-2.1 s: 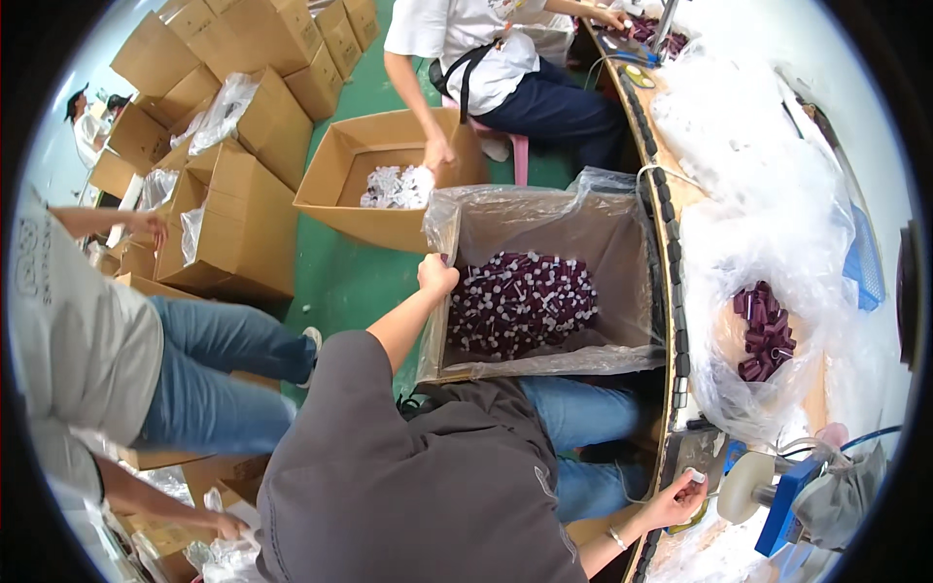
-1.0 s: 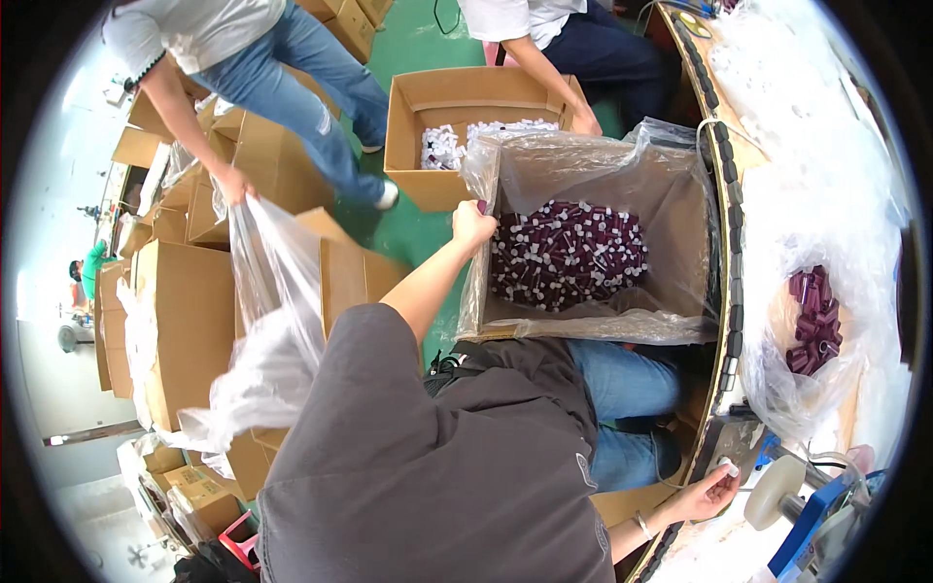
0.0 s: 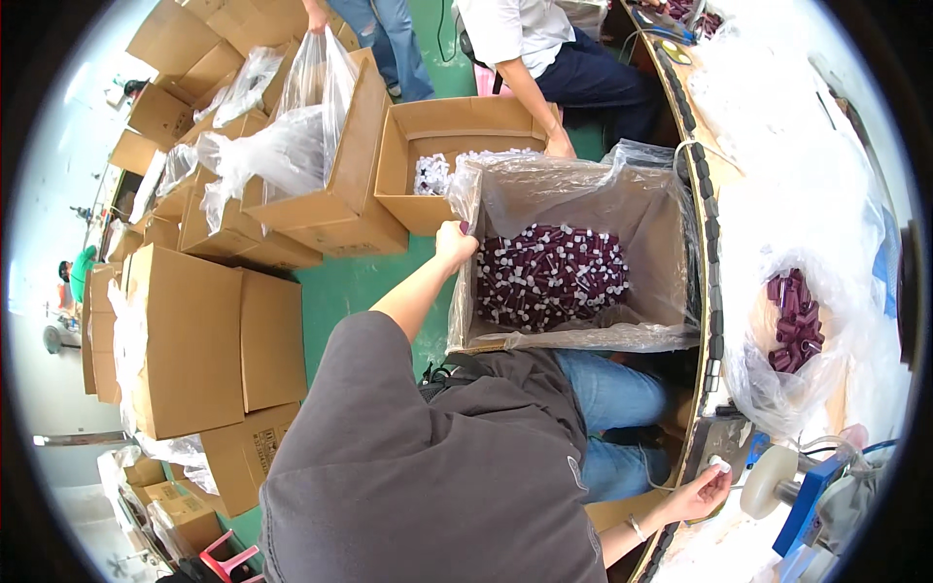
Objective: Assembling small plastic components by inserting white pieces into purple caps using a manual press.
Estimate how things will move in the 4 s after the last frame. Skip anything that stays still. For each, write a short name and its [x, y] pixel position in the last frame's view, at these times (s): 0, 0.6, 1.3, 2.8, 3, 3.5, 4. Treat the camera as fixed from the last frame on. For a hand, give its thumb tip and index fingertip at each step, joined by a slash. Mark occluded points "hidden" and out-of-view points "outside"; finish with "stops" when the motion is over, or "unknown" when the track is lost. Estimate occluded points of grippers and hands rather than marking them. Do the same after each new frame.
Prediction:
purple cap: [464, 227] [468, 228] [465, 228] [717, 432] [730, 435] [726, 411] [712, 458]
left hand: [470, 240]/[472, 237] [473, 243]/[473, 241] [474, 243]/[472, 240] [705, 428]/[727, 434] [721, 433]/[741, 433] [720, 411]/[738, 404] [709, 450]/[720, 456]
right hand: [717, 469]/[728, 469] [718, 467]/[729, 467] [714, 487]/[728, 490] [650, 521]/[671, 525] outside outside outside

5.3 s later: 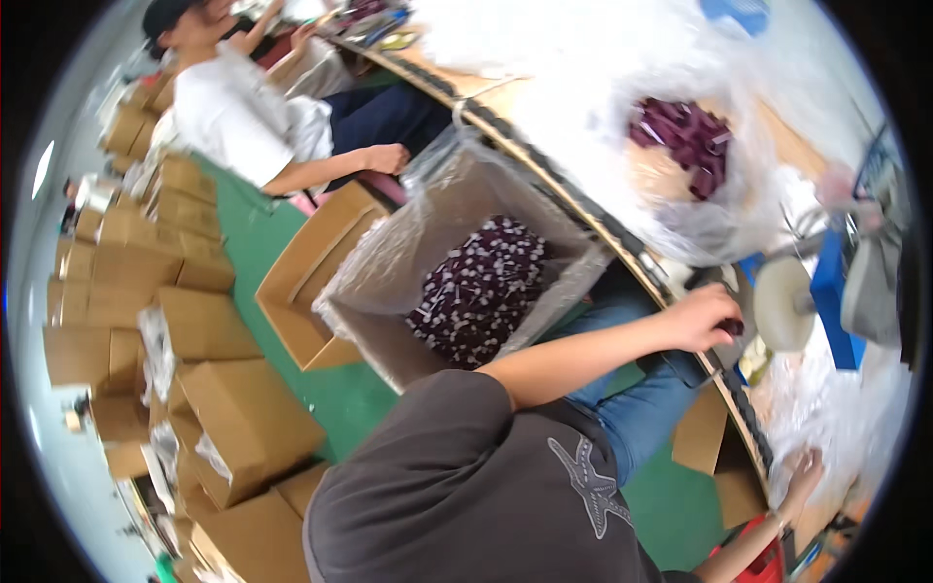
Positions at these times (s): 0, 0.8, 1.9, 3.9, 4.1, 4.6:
purple cap: hidden hidden hidden [635, 123] [657, 158] [706, 260]
left hand: [725, 346]/[734, 323] [712, 331]/[723, 316] [710, 335]/[716, 313] [594, 191]/[599, 184] [630, 139]/[633, 135] [682, 261]/[700, 243]
right hand: [806, 455]/[811, 449] [755, 361]/[760, 362] [745, 337]/[761, 326] [811, 355]/[818, 350] [744, 334]/[747, 331] [709, 333]/[715, 327]

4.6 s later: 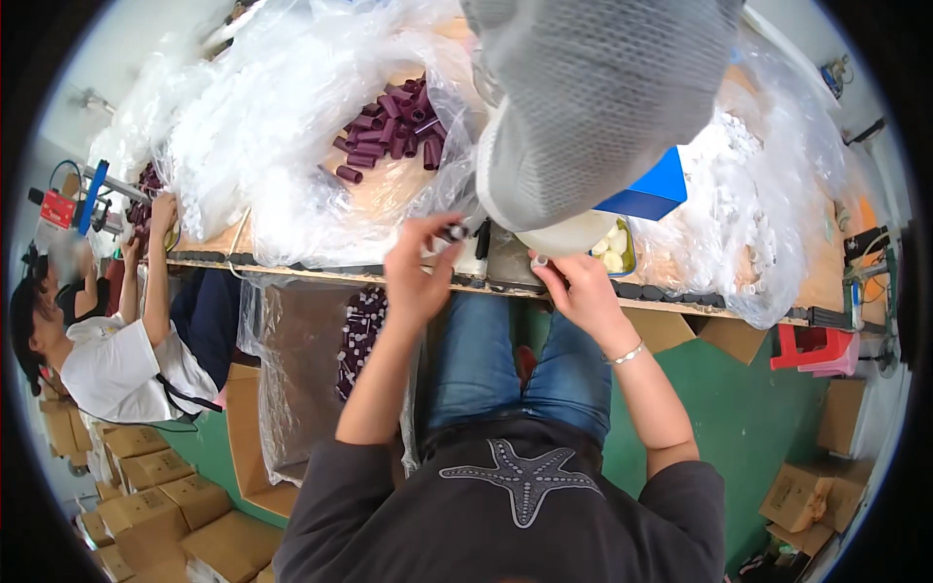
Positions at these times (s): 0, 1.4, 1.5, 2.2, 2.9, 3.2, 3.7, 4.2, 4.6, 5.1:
purple cap: [452, 233] [533, 258] [533, 259] [533, 259] [525, 261] [536, 263] [536, 263] [374, 338] hidden hidden
white plastic piece: [541, 262] hidden hidden hidden hidden hidden hidden [386, 333] hidden hidden
white plastic insert: hidden hidden hidden [630, 224] [570, 244] [538, 256] [538, 256] hidden hidden hidden
purple cap: [348, 173] [348, 173] [348, 173] [348, 173] [348, 173] [348, 173] [348, 173] [348, 173] [371, 185] [400, 200]
left hand: [451, 243]/[449, 216] [538, 272]/[535, 246] [537, 272]/[535, 247] [540, 270]/[534, 249] [531, 272]/[538, 246] [531, 277]/[523, 240] [534, 273]/[531, 240] [384, 349]/[371, 339] [345, 184]/[346, 176] [404, 210]/[402, 189]
right hand: [537, 271]/[538, 260] [757, 260]/[755, 255] [758, 260]/[755, 255] [633, 231]/[632, 227] [537, 261]/[545, 245] [555, 287]/[568, 252] [666, 185]/[663, 176] [661, 203]/[662, 205] [552, 253]/[552, 242] [523, 274]/[523, 261]

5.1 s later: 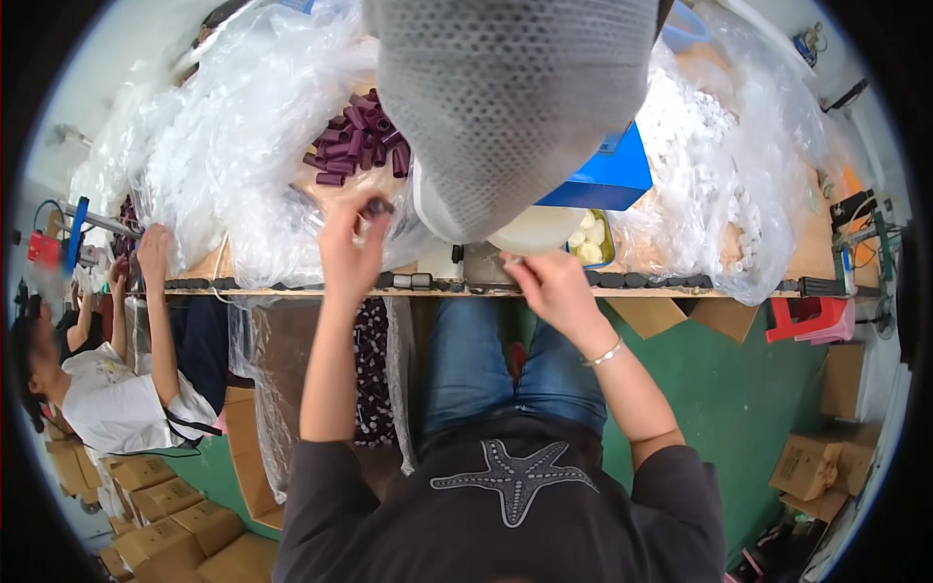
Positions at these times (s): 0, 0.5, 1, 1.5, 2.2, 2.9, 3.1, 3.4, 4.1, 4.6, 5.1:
purple cap: [376, 208] [496, 258] [503, 258] [509, 260] [517, 260] [514, 263] [517, 261] [516, 261] [514, 256] [511, 262] [430, 299]
white plastic piece: [509, 259] [516, 262] hidden hidden hidden hidden hidden hidden hidden hidden [445, 292]
white plastic insert: hidden hidden hidden hidden [756, 225] [580, 238] [569, 239] [554, 242] [519, 248] [512, 254] hidden
left hand: [381, 218]/[378, 196] [494, 271]/[491, 239] [513, 269]/[515, 244] [507, 270]/[512, 245] [520, 267]/[514, 243] [525, 265]/[512, 246] [523, 265]/[509, 249] [523, 265]/[507, 252] [514, 268]/[505, 250] [493, 286]/[478, 252] [454, 313]/[446, 287]
right hand: [506, 273]/[504, 261] [530, 282]/[541, 251] [610, 273]/[612, 255] [694, 167]/[694, 162] [748, 223]/[752, 219] [589, 242]/[584, 240] [545, 249]/[553, 218] [544, 247]/[553, 212] [518, 266]/[523, 241] [647, 237]/[653, 228] [649, 169]/[649, 163]

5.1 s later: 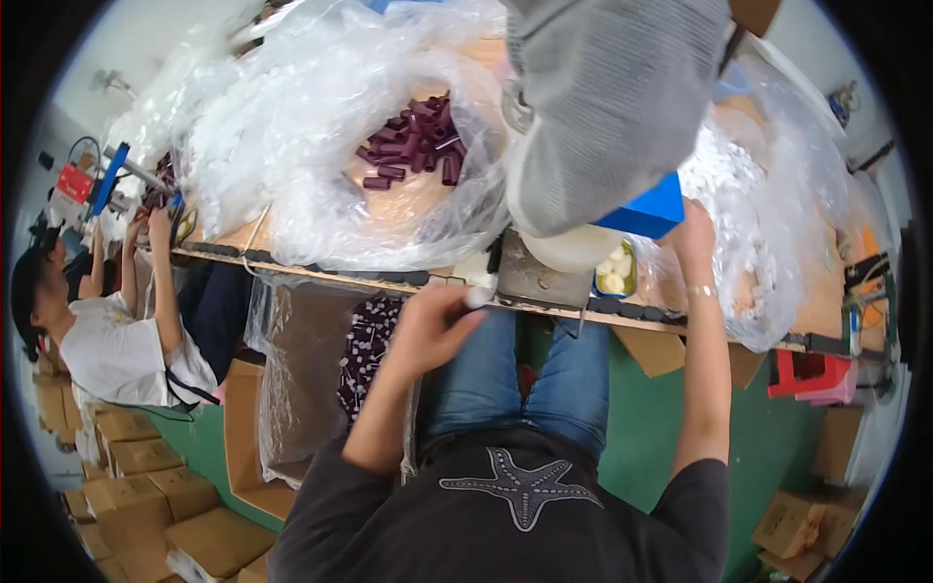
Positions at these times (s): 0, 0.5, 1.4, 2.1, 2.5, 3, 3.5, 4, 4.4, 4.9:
purple cap: [376, 182] [407, 201] [489, 253] [540, 275] [541, 276] [534, 278] [540, 277] stops
white plastic insert: hidden hidden hidden hidden hidden hidden hidden hidden [754, 254] [621, 268]
left hand: [482, 319]/[478, 293] [369, 189]/[373, 172] [494, 267]/[487, 239] [533, 289]/[545, 258] [546, 289]/[545, 266] [541, 285]/[540, 267] [544, 287]/[542, 267] stops
right hand: [676, 211]/[677, 206] [551, 276]/[549, 267] [546, 284]/[551, 278] [578, 329]/[589, 299] [617, 327]/[627, 307] [759, 283]/[762, 278] [744, 263]/[743, 259] [747, 279]/[748, 269] [747, 272]/[747, 266] [623, 283]/[624, 280]

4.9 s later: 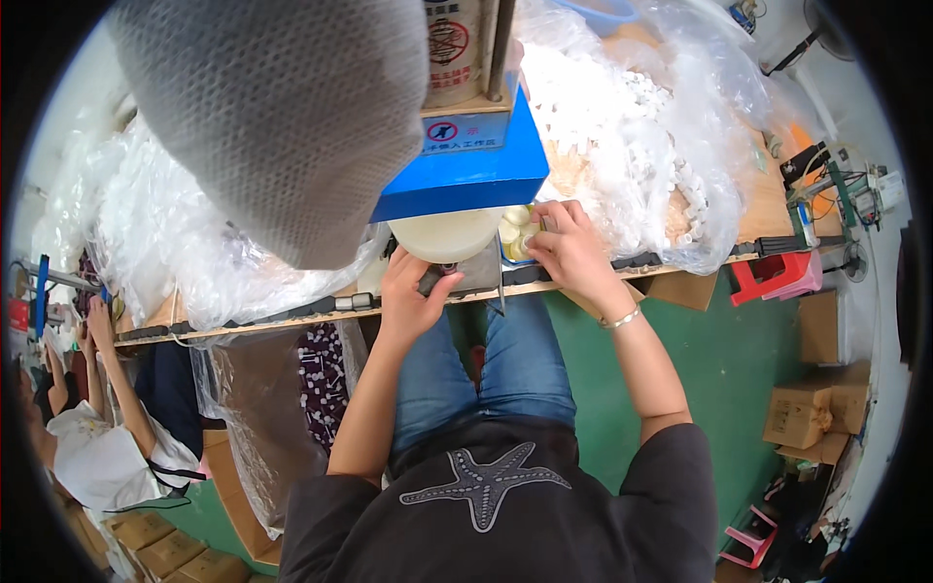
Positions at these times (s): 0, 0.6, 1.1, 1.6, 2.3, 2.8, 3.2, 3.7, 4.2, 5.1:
white plastic insert: [531, 233] hidden hidden [428, 261] hidden hidden hidden hidden hidden hidden
purple cap: [272, 215] [272, 215] [272, 215] [272, 215] [272, 215] [318, 251] [385, 271] [443, 269] [429, 274] [442, 271]
left hand: [454, 275]/[448, 255] [448, 275]/[448, 252] [437, 301]/[406, 263] [444, 273]/[433, 253] [264, 242]/[264, 226] [335, 259]/[325, 232] [402, 282]/[393, 254] [447, 279]/[448, 253] [440, 282]/[437, 267] [446, 281]/[444, 260]
right hand: [536, 248]/[536, 244] [454, 266]/[456, 251] [536, 280]/[550, 241] [575, 148]/[580, 141] [470, 263]/[463, 249] [459, 276]/[445, 266] [464, 279]/[461, 256] [506, 305]/[500, 280] [653, 225]/[657, 217] [661, 200]/[666, 196]

